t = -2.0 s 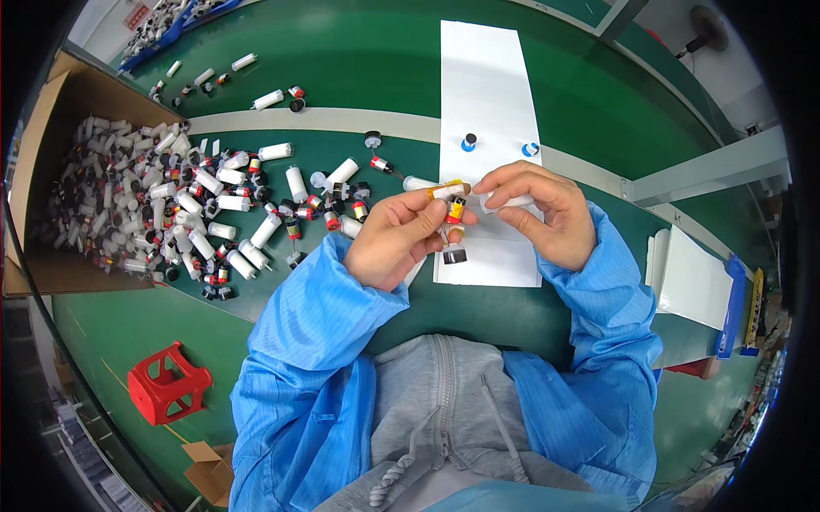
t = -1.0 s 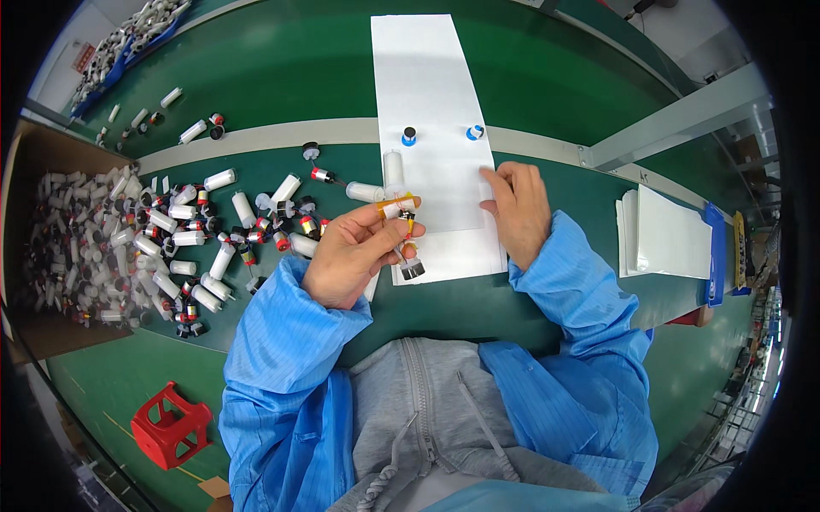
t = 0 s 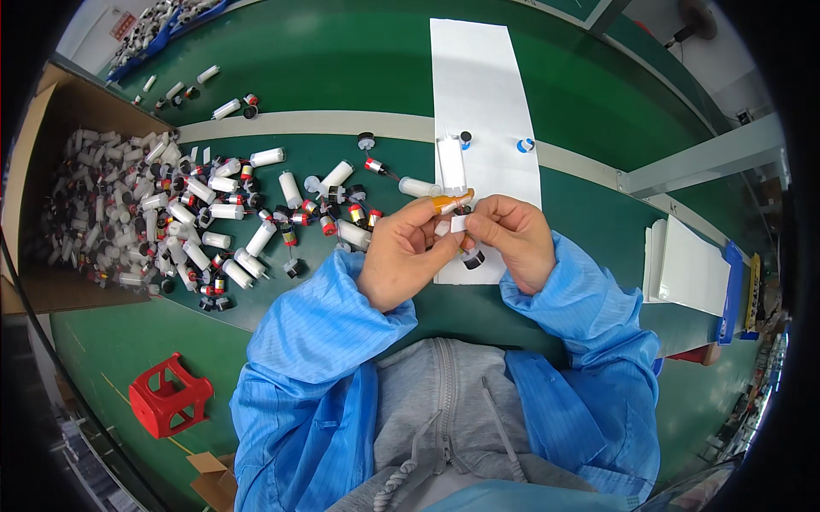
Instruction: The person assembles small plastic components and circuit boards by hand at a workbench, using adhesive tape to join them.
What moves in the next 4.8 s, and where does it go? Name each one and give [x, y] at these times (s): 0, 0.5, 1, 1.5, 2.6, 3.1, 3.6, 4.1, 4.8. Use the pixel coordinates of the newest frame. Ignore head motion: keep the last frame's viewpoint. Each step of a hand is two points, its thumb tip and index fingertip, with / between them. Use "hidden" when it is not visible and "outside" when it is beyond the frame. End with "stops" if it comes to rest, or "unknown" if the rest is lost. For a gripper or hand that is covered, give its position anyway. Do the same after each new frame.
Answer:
wired component with white cylinder: [459, 211] [431, 165] [269, 73] stops
wired component with white cylinder: hidden hidden [455, 180] [486, 220] [489, 234] [480, 229] [468, 231] [339, 38] [339, 38]
left hand: [460, 237]/[468, 198] [427, 172]/[416, 128] [424, 188]/[439, 165] [449, 206]/[455, 190] [475, 250]/[482, 223] [471, 245]/[476, 214] [471, 230]/[474, 198] [354, 223]/[379, 216] [462, 287]/[498, 229]
right hand: [473, 223]/[468, 228] [468, 221]/[481, 221] [476, 220]/[485, 164] [488, 221]/[486, 209] [550, 256]/[556, 247] [487, 232]/[476, 238] [485, 238]/[500, 234] [510, 222]/[509, 202] [464, 155]/[474, 122]

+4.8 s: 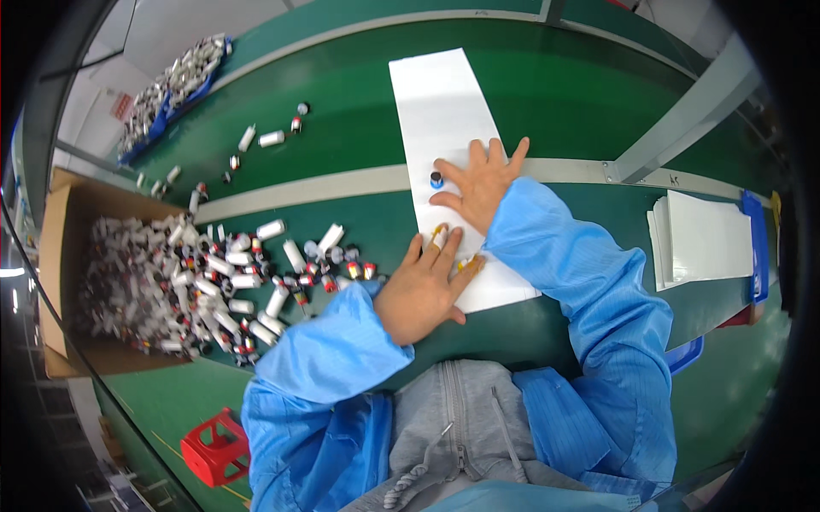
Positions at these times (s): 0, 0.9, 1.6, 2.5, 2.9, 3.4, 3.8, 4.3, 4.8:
long white adhesive tape sheet: [455, 160] [455, 160] [455, 160] [423, 97] [425, 119] stops
blue weight with black top: [436, 179] [462, 164] [580, 159] [574, 161] stops
blue weight with white-patched top: [500, 165] [500, 165] [500, 165] [471, 137] [437, 157] [430, 171] stops
wired component with white cylinder: hidden hidden hidden hidden hidden [412, 272] [408, 283] [410, 249] [404, 262]
small white tape piece: hidden hidden hidden hidden hidden hidden hidden [453, 207] [433, 208]
right hand: [439, 192]/[442, 157] [465, 168]/[472, 157] [577, 156]/[585, 150] [470, 136]/[471, 132] [436, 162]/[439, 153] [465, 183]/[464, 170] [467, 189]/[465, 181] [461, 198]/[458, 187] [429, 230]/[420, 184]

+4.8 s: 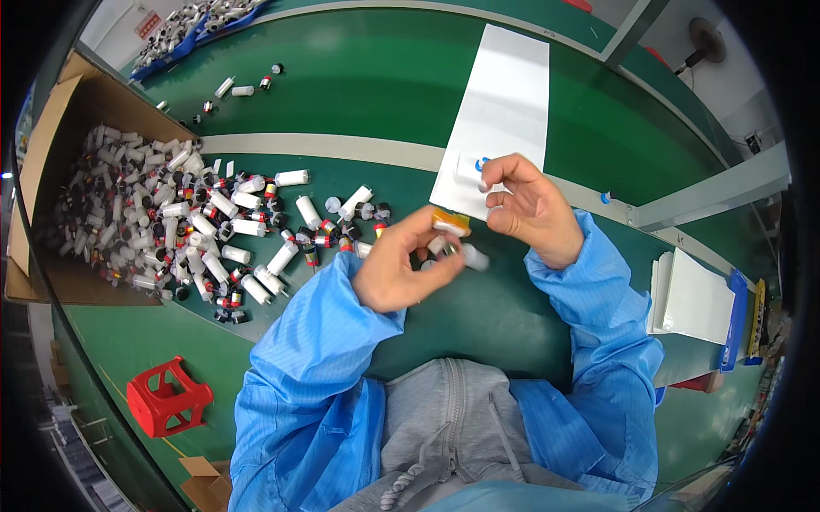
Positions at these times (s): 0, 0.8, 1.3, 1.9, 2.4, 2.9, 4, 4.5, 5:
wired component with white cylinder: [451, 246] [469, 255] [474, 249] [432, 217] [428, 209] [427, 210] [343, 70] stops
wired component with white cylinder: hidden hidden hidden hidden hidden hidden [418, 215] [413, 241] [397, 209]
small white tape piece: [495, 200] [508, 222] hidden hidden [465, 172] [439, 216] hidden hidden hidden
small white tape piece: [469, 166] [474, 162] [477, 159] [479, 131] [484, 127] [457, 150] [410, 131] [411, 156] [431, 105]
left hand: [461, 265]/[463, 227] [423, 213]/[399, 178] [463, 263]/[468, 238] [427, 209]/[431, 189] [421, 205]/[431, 183] [430, 218]/[441, 196] [402, 194]/[396, 176] [395, 242]/[408, 221] [382, 187]/[385, 166]
right hand: [487, 221]/[486, 173] [484, 231]/[509, 215] [489, 256]/[484, 169] [469, 214]/[478, 147] [477, 180]/[492, 134] [446, 208]/[469, 156] [416, 247]/[412, 147] [435, 262]/[414, 173] [439, 185]/[435, 116]

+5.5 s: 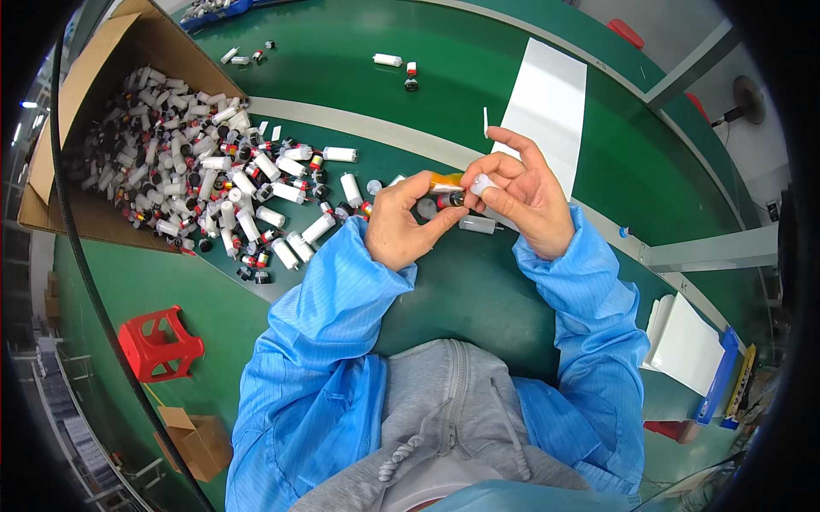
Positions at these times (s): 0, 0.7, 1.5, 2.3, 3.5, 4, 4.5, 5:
wired component with white cylinder: [451, 200] [471, 218] [460, 204] [318, 89] stops
wired component with white cylinder: hidden hidden hidden [460, 192] [460, 209] [466, 205] [467, 201] [481, 228]
small white tape piece: hidden hidden hidden hidden hidden hidden [464, 196] [472, 230]
left hand: [462, 217]/[453, 190] [460, 212]/[484, 203] [459, 208]/[464, 172] [449, 203]/[451, 179] [452, 201]/[465, 188] [462, 206]/[463, 180] [462, 212]/[460, 177] [467, 226]/[478, 206]
right hand: [485, 190]/[487, 134] [489, 196]/[487, 134] [467, 205]/[473, 200] [470, 188]/[468, 180] [495, 194]/[495, 181] [497, 195]/[495, 184] [480, 193]/[472, 194] [474, 223]/[469, 221]

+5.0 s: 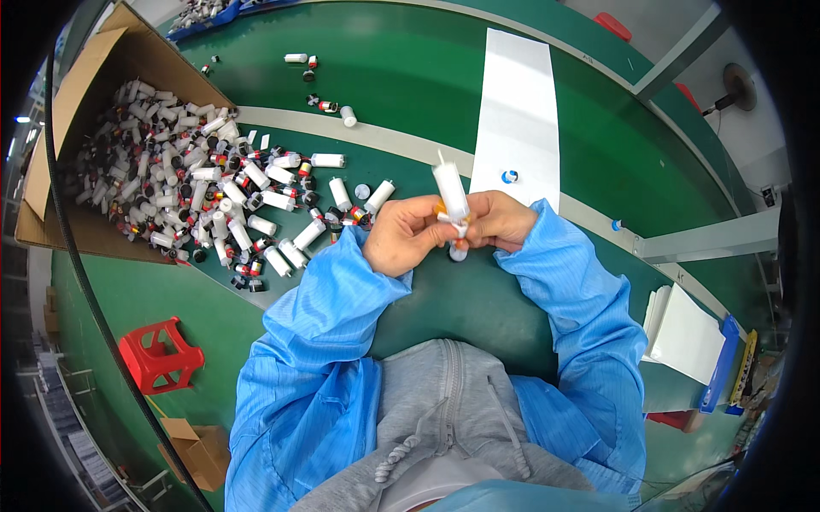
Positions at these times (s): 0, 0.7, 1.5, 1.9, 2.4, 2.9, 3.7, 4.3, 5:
wired component with white cylinder: [459, 228] [267, 90] stops
wired component with white cylinder: hidden [423, 189] [444, 190] [456, 212] [446, 196] [453, 198] [458, 200] [440, 178] [389, 99]
left hand: [454, 226]/[465, 206] [422, 201]/[421, 164] [440, 203]/[442, 185] [444, 211]/[460, 196] [443, 196]/[450, 179] [448, 209]/[452, 179] [461, 218]/[465, 184] [442, 192]/[427, 151] [442, 201]/[444, 163]
right hand: [462, 222]/[458, 221] [443, 220]/[437, 196] [470, 201]/[466, 178] [474, 197]/[479, 167] [495, 198]/[493, 177] [501, 197]/[498, 188] [467, 203]/[461, 206] [469, 225]/[474, 219] [459, 229]/[454, 198]

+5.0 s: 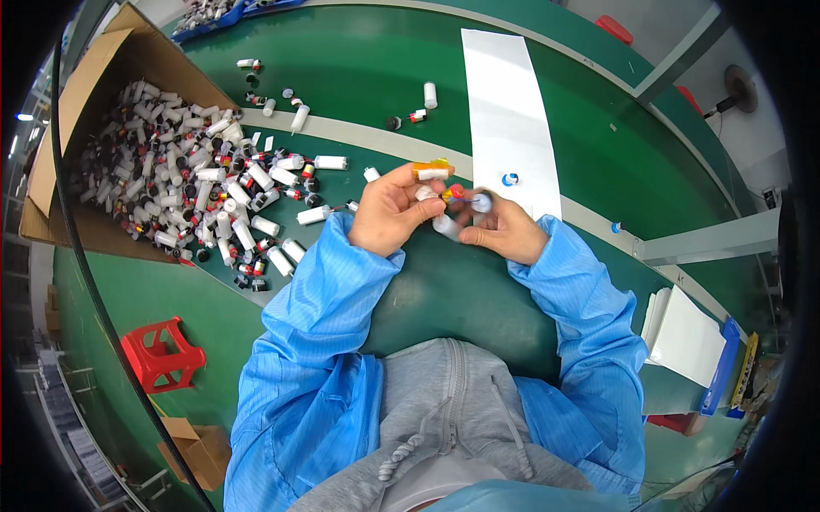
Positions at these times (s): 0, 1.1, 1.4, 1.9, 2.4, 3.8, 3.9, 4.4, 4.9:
long white adhesive tape sheet: [509, 120] [509, 120] [509, 120] [509, 120] [509, 120] [509, 120] [509, 120] [529, 135] [550, 147]
wired component with white cylinder: [452, 195] [459, 207] [451, 210] [461, 228] [461, 214] [463, 221] [465, 228] [337, 124] [337, 124]
left hand: [443, 204]/[445, 166] [448, 224]/[452, 205] [445, 219]/[440, 205] [456, 232]/[473, 214] [463, 230]/[471, 199] [464, 229]/[472, 209] [459, 228]/[471, 211] [468, 208]/[483, 168] [508, 268]/[525, 232]
right hand: [460, 231]/[455, 201] [476, 209]/[468, 205] [474, 221]/[474, 211] [490, 207]/[485, 189] [503, 225]/[499, 218] [466, 224]/[474, 223] [466, 229]/[477, 225] [539, 226]/[538, 200] [619, 220]/[627, 214]

